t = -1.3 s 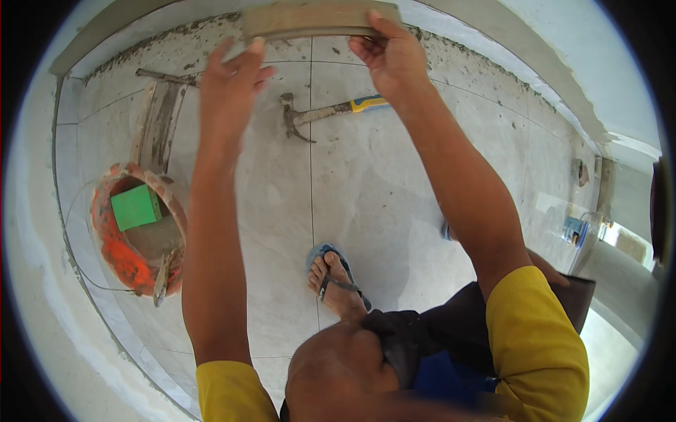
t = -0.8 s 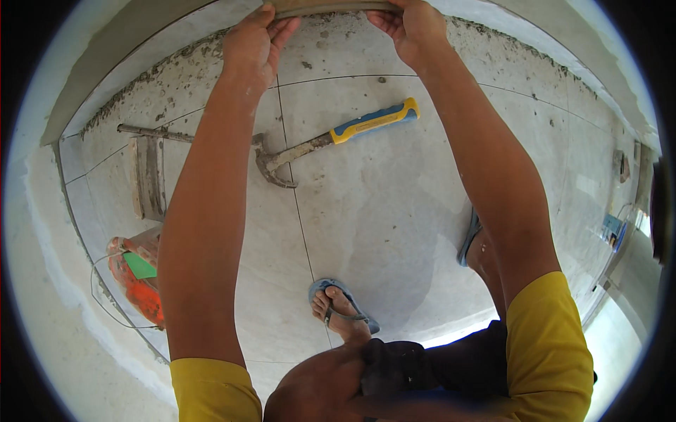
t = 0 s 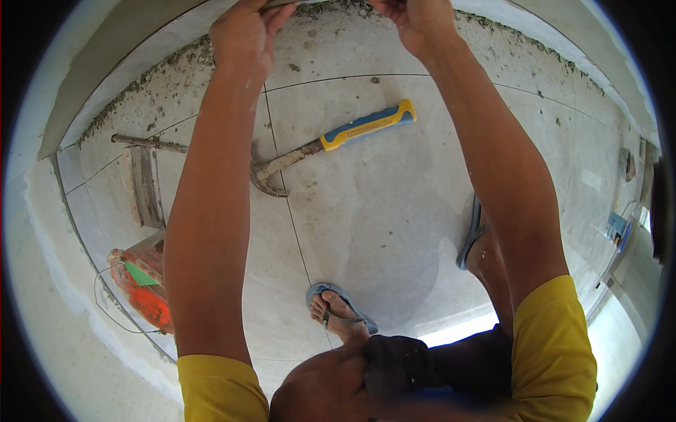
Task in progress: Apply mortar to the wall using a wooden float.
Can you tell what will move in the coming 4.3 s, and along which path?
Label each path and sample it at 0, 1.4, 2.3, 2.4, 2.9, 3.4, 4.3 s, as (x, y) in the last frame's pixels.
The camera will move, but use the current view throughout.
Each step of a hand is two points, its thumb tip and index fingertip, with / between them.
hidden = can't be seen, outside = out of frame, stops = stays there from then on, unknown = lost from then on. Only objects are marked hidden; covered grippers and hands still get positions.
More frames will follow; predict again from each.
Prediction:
wooden float: (317, 1) outside outside (476, 3) outside (177, 40) (500, 10)
left hand: outside outside outside outside (226, 7)/(228, 11) (136, 63)/(139, 64) outside
right hand: outside outside (504, 2)/outside (508, 9)/(501, 6) outside (207, 5)/(209, 14) (530, 19)/(526, 17)

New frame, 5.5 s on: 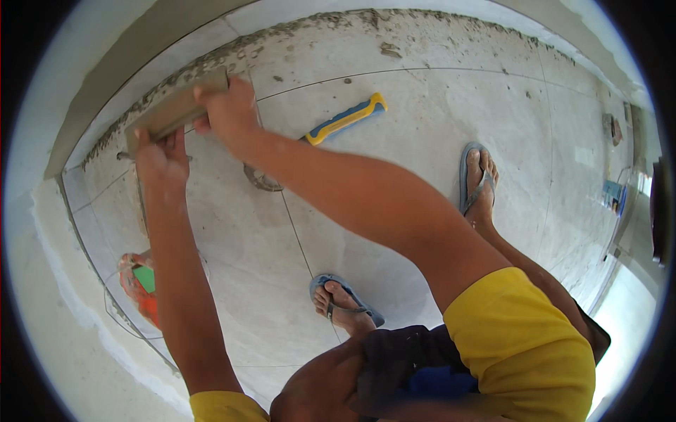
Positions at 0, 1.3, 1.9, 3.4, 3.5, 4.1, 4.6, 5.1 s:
wooden float: (177, 109) hidden (121, 353) (578, 67) (578, 65) (580, 58) (578, 55) (560, 44)
left hand: (138, 129)/(151, 115) (145, 328)/(145, 315) (118, 377)/(113, 349) unknown
right hand: (199, 89)/(207, 91) (146, 344)/(141, 332) (122, 335)/(139, 314) (585, 71)/(579, 74) (584, 69)/(579, 73) (585, 61)/(580, 63) (584, 58)/(581, 64) (562, 44)/(559, 50)

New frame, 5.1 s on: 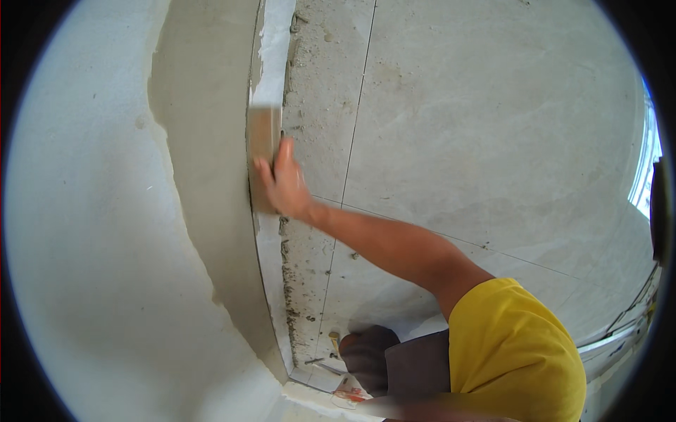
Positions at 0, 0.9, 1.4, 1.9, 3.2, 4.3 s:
wooden float: (264, 158) (269, 39) (268, 46) (264, 134) (269, 40) (277, 63)
right hand: (262, 157)/(277, 145) (273, 21)/(291, 19) (265, 27)/(285, 18) (256, 141)/(276, 130) (272, 23)/(291, 19) (275, 56)/(293, 52)

